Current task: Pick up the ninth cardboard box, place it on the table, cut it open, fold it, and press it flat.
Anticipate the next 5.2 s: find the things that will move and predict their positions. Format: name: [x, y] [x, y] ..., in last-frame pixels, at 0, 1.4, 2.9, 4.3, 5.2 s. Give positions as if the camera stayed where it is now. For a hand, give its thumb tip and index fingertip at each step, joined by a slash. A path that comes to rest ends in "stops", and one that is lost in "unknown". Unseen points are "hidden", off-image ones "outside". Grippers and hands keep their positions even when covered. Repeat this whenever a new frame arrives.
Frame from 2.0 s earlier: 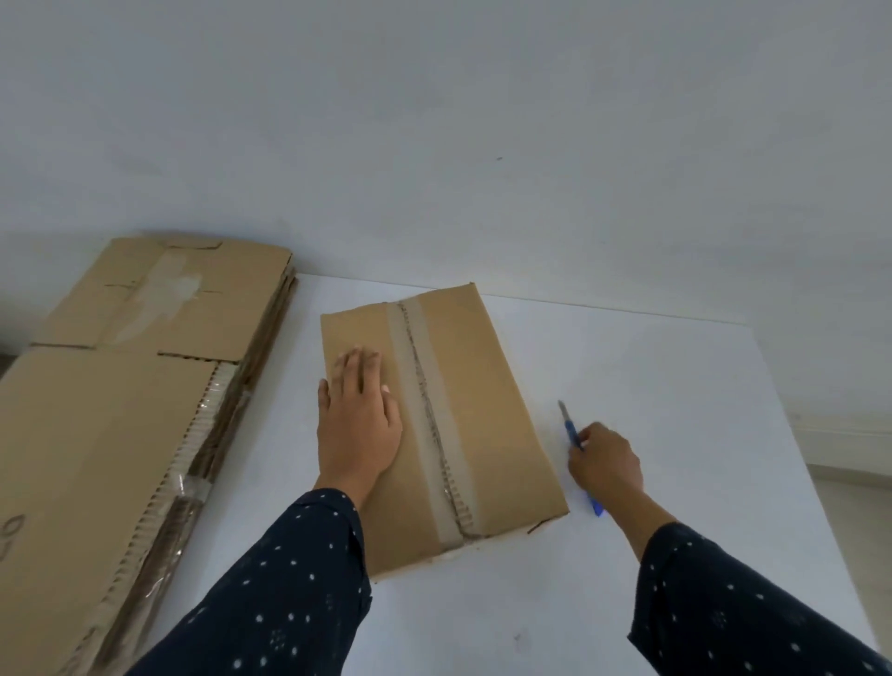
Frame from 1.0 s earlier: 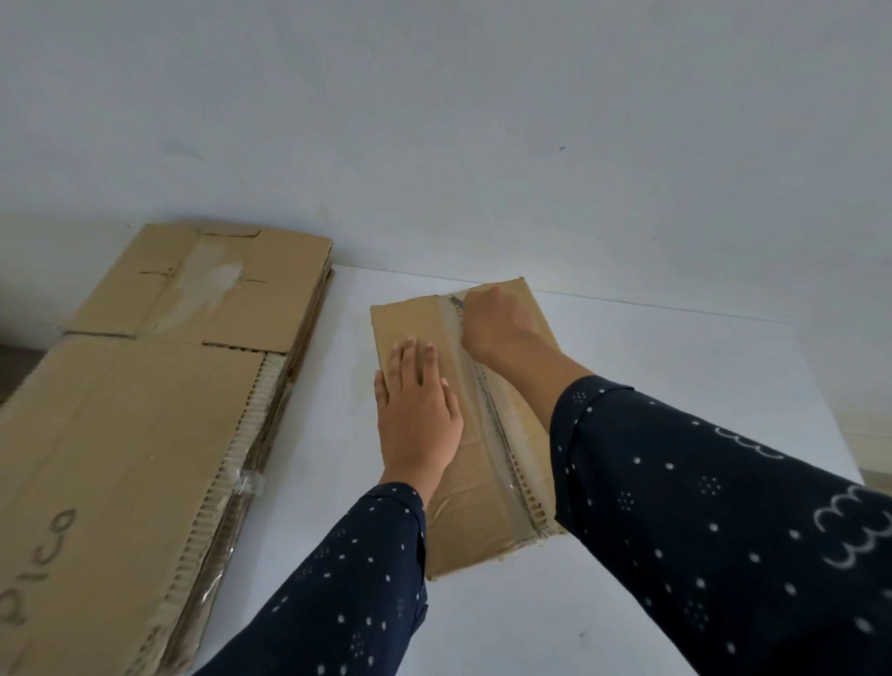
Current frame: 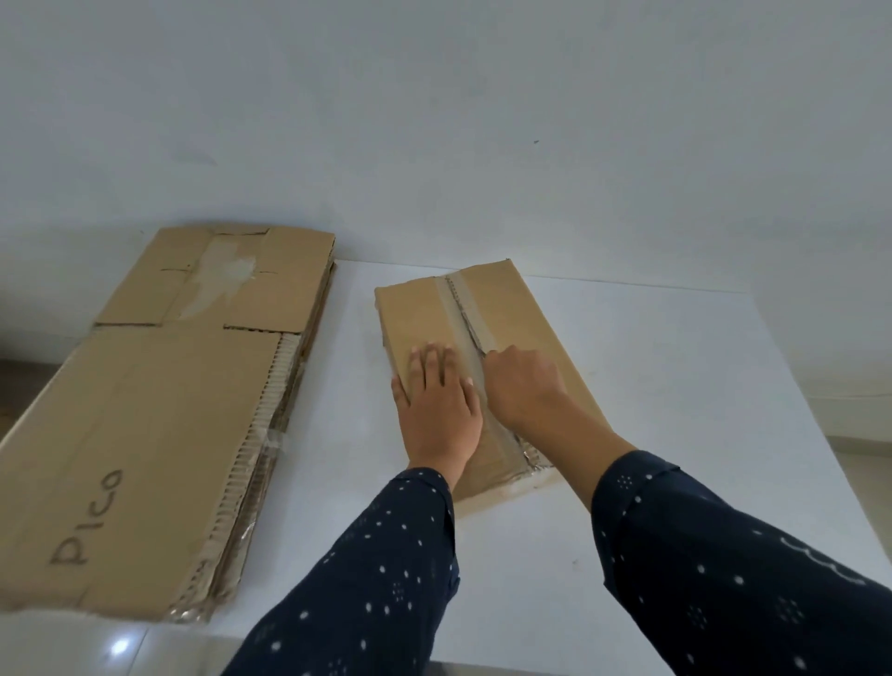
brown cardboard box with green print: [485, 374] [485, 374] [510, 394] [508, 406] [483, 395]
blue utility knife: [485, 357] [553, 485] [614, 377] [621, 401] [699, 428]
left hand: [461, 379]/[444, 345] [461, 381]/[445, 350] [561, 342]/[533, 315] [574, 360]/[552, 331] [495, 347]/[453, 315]
right hand: [506, 376]/[502, 379] [567, 492]/[552, 485] [640, 385]/[629, 404] [679, 390]/[666, 399] [602, 407]/[612, 349]

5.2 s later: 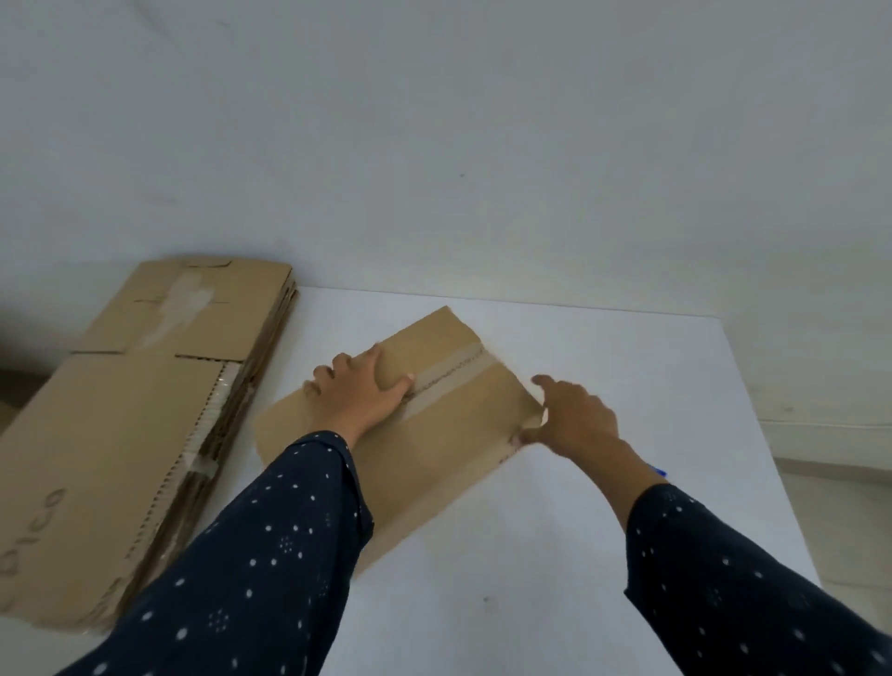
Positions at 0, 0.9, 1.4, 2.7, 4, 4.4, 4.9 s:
brown cardboard box with green print: [397, 425] [416, 453] [410, 453] [458, 474] [429, 427] [412, 446] [435, 418]
left hand: [411, 378]/[379, 345] [408, 408]/[375, 377] [337, 367]/[345, 359] [486, 263]/[478, 297] [429, 315]/[421, 282] [406, 368]/[404, 405] [399, 245]/[432, 299]
right hand: [513, 440]/[534, 380] [444, 417]/[478, 378] [554, 427]/[576, 363] [393, 383]/[484, 307] [408, 313]/[484, 242] [444, 321]/[463, 252] [440, 371]/[450, 293]

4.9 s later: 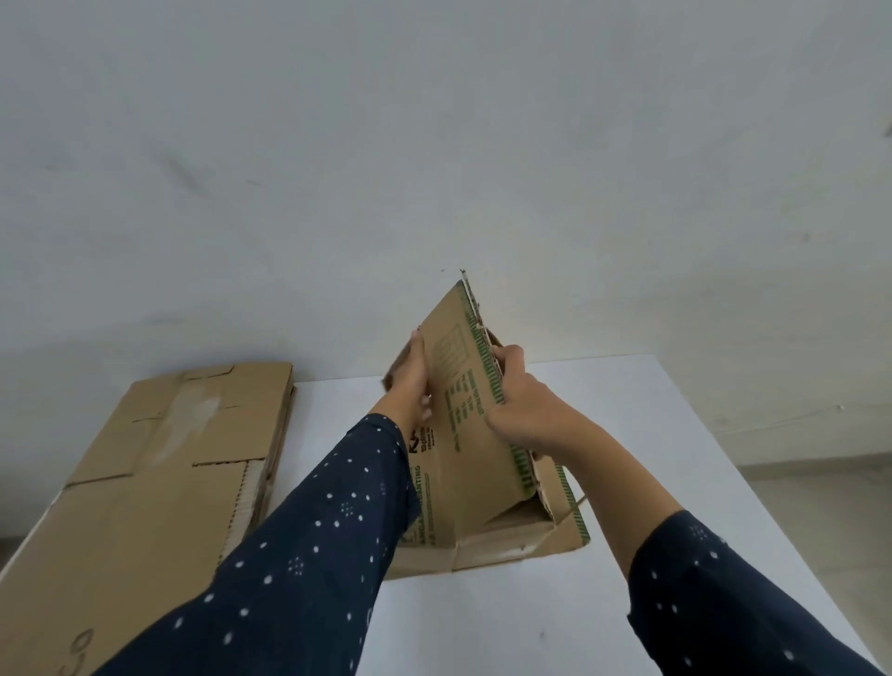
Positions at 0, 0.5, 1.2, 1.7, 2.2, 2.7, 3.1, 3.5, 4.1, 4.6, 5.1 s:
brown cardboard box with green print: [477, 460] [472, 463] [489, 529] [477, 565] [481, 551] [483, 546] [477, 546] [477, 547] [475, 561] [424, 524] [183, 509]
left hand: [418, 328]/[435, 370] [465, 276]/[405, 306] [483, 373]/[465, 383] [432, 495]/[426, 466] [459, 480]/[447, 448] [464, 501]/[451, 471] [480, 596]/[455, 553] [482, 594]/[455, 550] [394, 581]/[354, 574] [305, 524]/[303, 501] outside/[3, 507]
right hand: [485, 414]/[480, 354] [495, 346]/[498, 355] [529, 345]/[522, 356] [499, 466]/[497, 439] [488, 474]/[492, 440] [498, 506]/[501, 472] [518, 596]/[523, 546] [517, 595]/[521, 545] [573, 564]/[588, 547] [517, 517]/[526, 507] [249, 501]/[272, 478]

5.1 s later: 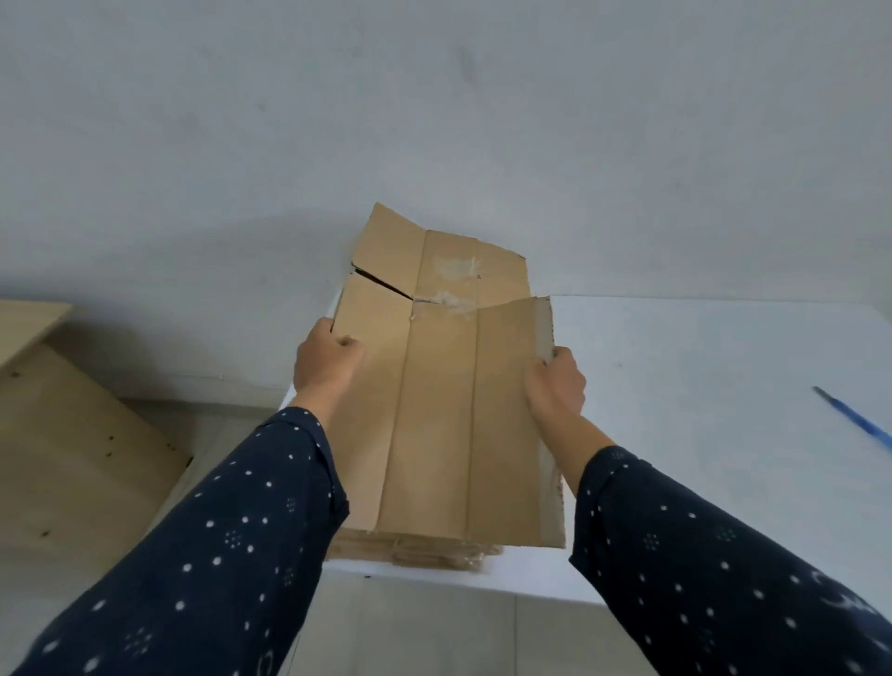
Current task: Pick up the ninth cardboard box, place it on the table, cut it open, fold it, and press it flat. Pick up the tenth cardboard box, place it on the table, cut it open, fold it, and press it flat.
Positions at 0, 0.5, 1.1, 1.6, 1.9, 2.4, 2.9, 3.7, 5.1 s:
brown cardboard box with green print: [438, 376] [401, 403] [400, 386] stops
light brown cardboard box with printed tape: hidden hidden hidden hidden [881, 504] [881, 504] [881, 504] [836, 510] outside
left hand: [344, 345]/[345, 341] [325, 387]/[308, 381] [521, 396]/[511, 364] [874, 415]/[840, 376] outside outside outside [837, 522]/[788, 516] outside
right hand: [544, 366]/[549, 353] [487, 400]/[496, 379] [617, 434]/[618, 400] outside outside outside outside [869, 521]/[872, 518] outside

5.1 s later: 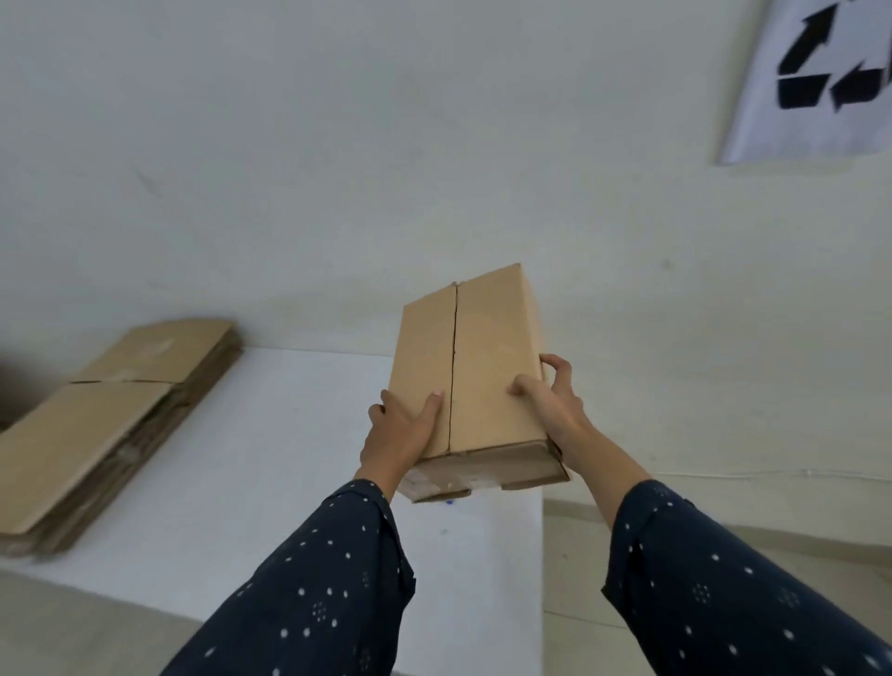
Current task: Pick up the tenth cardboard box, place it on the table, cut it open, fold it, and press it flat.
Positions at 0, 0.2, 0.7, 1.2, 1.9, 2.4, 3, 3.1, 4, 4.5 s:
light brown cardboard box with printed tape: [467, 383] [407, 409] [338, 397] [297, 398] [302, 415] stops
blue utility knife: [438, 474] [438, 474] [438, 474] [438, 474] [438, 474] [402, 405] [308, 347] [308, 346] [286, 390] [273, 432]
left hand: [437, 388]/[389, 390] [375, 402]/[359, 392] [321, 359]/[332, 394] [244, 386]/[261, 406] [278, 380]/[289, 366] [281, 382]/[291, 368] [278, 379]/[287, 366] [278, 380]/[287, 365] [278, 383]/[290, 374] [271, 406]/[282, 385]
right hand: [508, 385]/[537, 359] [428, 390]/[463, 365] [300, 380]/[372, 354] [257, 382]/[253, 364] [389, 410]/[395, 402] [396, 411]/[404, 404] [309, 358]/[313, 347] [309, 358]/[314, 349] [293, 392]/[285, 395] [274, 431]/[278, 433]

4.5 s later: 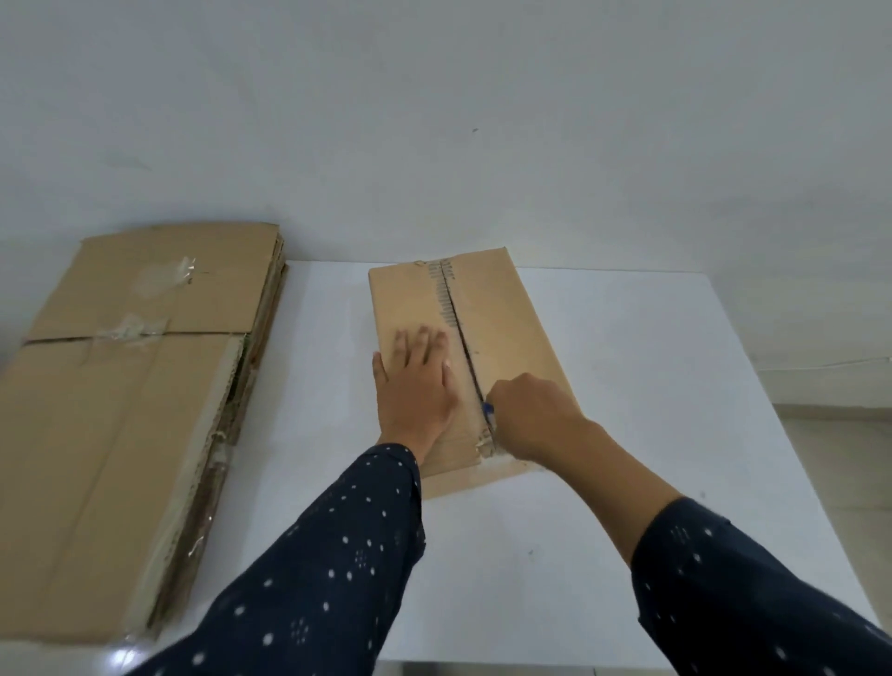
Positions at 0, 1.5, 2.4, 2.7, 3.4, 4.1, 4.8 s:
light brown cardboard box with printed tape: [471, 365] [471, 365] [474, 371] [445, 381] [433, 384] stops
blue utility knife: [489, 410] [539, 467] [583, 389] [527, 407] [566, 341] [570, 333] [603, 340]
left hand: [443, 364]/[439, 329] [451, 373]/[442, 341] [453, 375]/[443, 342] [430, 345]/[400, 318] [504, 355]/[480, 324] stops
right hand: [511, 413]/[502, 411] [540, 456]/[519, 450] [582, 398]/[580, 403] [527, 423]/[529, 434] [576, 353]/[571, 373] [583, 345]/[559, 343] [615, 345]/[584, 339]

